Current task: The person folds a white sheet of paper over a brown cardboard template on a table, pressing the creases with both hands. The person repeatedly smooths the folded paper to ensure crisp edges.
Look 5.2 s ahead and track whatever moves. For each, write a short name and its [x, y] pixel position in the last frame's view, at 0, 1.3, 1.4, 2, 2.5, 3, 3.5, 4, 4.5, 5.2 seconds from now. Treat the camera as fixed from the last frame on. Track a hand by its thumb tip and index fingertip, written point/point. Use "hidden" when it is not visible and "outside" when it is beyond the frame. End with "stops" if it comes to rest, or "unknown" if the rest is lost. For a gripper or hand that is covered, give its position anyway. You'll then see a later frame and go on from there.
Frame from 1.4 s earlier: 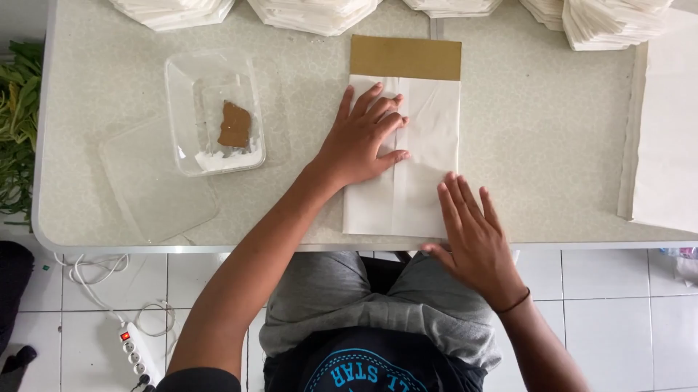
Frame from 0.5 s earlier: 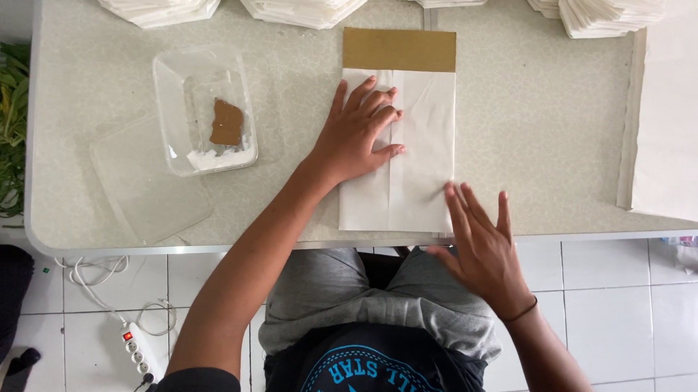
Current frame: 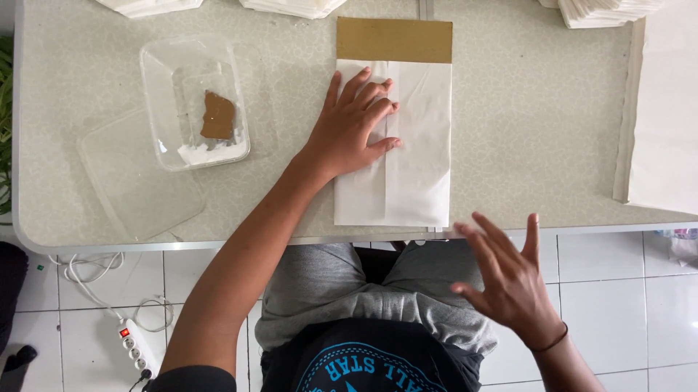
left hand: [397, 142]/[392, 113] [388, 135]/[392, 101] [387, 135]/[396, 97] [327, 106]/[358, 77] [328, 169]/[357, 133] [316, 238]/[344, 211] [340, 226]/[359, 180] [321, 291]/[353, 243] [330, 264]/[347, 223] [367, 144]/[372, 112]
right hand: [444, 292]/[460, 224] [386, 117]/[389, 60] [385, 119]/[389, 60] [386, 119]/[389, 64] [387, 121]/[387, 68] [387, 121]/[384, 69] [387, 122]/[385, 72] [386, 124]/[383, 75] [388, 124]/[384, 75] [394, 113]/[393, 57]

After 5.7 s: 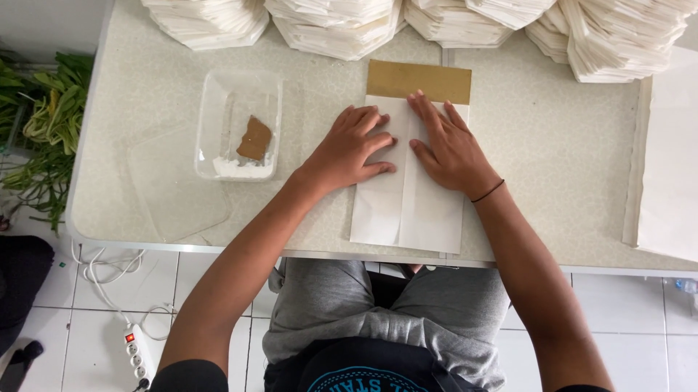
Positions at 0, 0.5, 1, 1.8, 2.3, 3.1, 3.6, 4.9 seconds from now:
left hand: [392, 169]/[388, 145] [396, 167]/[400, 142] [395, 167]/[408, 149] [397, 165]/[402, 142] [394, 161]/[400, 142] [398, 164]/[404, 141] [401, 160]/[408, 138] [401, 159]/[408, 138]
right hand: [412, 142]/[414, 94] [410, 143]/[412, 95] [408, 139]/[416, 90] [438, 256]/[480, 191] [492, 246]/[541, 257] [438, 225]/[465, 198] [229, 191]/[224, 155] [225, 174]/[233, 160]

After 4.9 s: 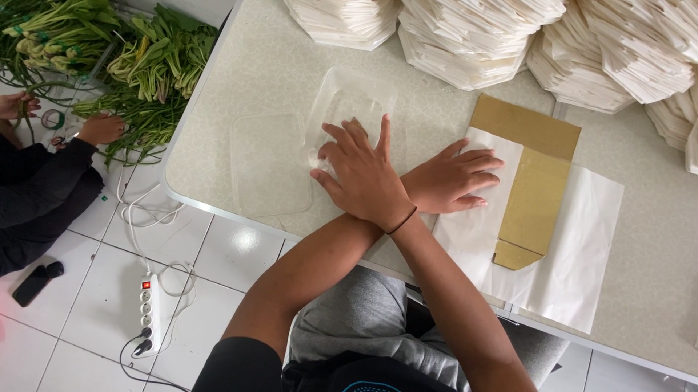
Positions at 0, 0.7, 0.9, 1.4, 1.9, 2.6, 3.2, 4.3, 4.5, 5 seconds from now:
right hand: [317, 172]/[322, 159] [317, 166]/[324, 141] [439, 140]/[381, 138] [549, 178]/[525, 153] [514, 180]/[516, 152] [518, 179]/[516, 150] [518, 179]/[514, 153] [533, 180]/[510, 160] [541, 179]/[516, 155] [524, 185]/[512, 158]

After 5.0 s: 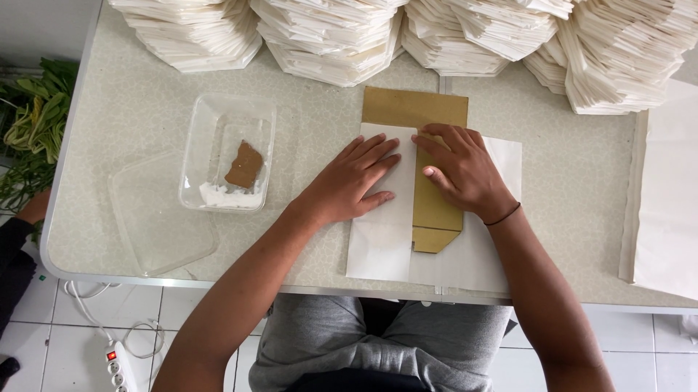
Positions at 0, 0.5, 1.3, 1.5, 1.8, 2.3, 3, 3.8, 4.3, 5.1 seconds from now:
right hand: [424, 168]/[414, 142] [422, 174]/[412, 145] [425, 171]/[414, 160] [433, 166]/[414, 149] [429, 172]/[411, 167] [430, 175]/[410, 171] [425, 186]/[415, 163] [400, 199]/[409, 162] [410, 193]/[409, 160] [427, 187]/[412, 177]

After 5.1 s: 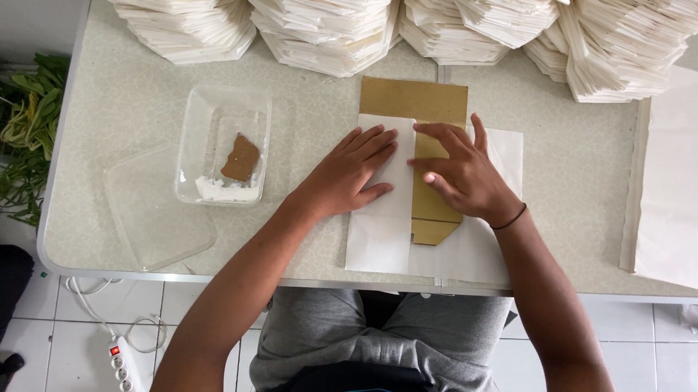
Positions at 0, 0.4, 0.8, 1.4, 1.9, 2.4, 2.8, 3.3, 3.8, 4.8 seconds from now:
right hand: [425, 178]/[411, 169] [426, 176]/[411, 163] [423, 183]/[410, 164] [421, 189]/[411, 165] [423, 182]/[409, 163] [426, 186]/[410, 175] [422, 199]/[413, 195] [416, 207]/[407, 194] [408, 208]/[406, 173] [399, 206]/[412, 180]

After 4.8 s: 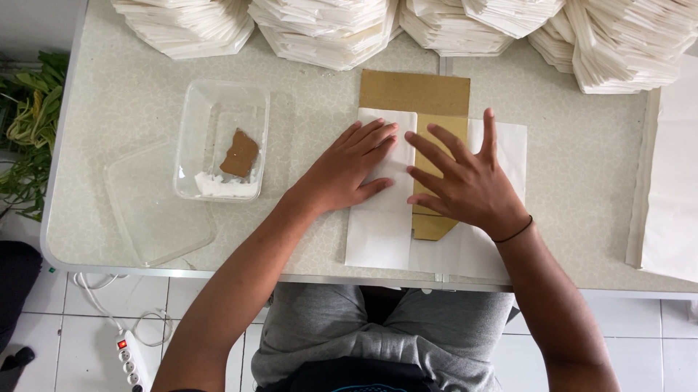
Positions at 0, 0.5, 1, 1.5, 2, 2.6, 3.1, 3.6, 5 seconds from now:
right hand: [400, 201]/[413, 175] [408, 197]/[410, 171] [408, 214]/[415, 190] [414, 212]/[412, 199] [416, 210]/[411, 200] [416, 214]/[417, 201] [476, 157]/[456, 134] [252, 233]/[244, 199] [213, 205]/[211, 175]

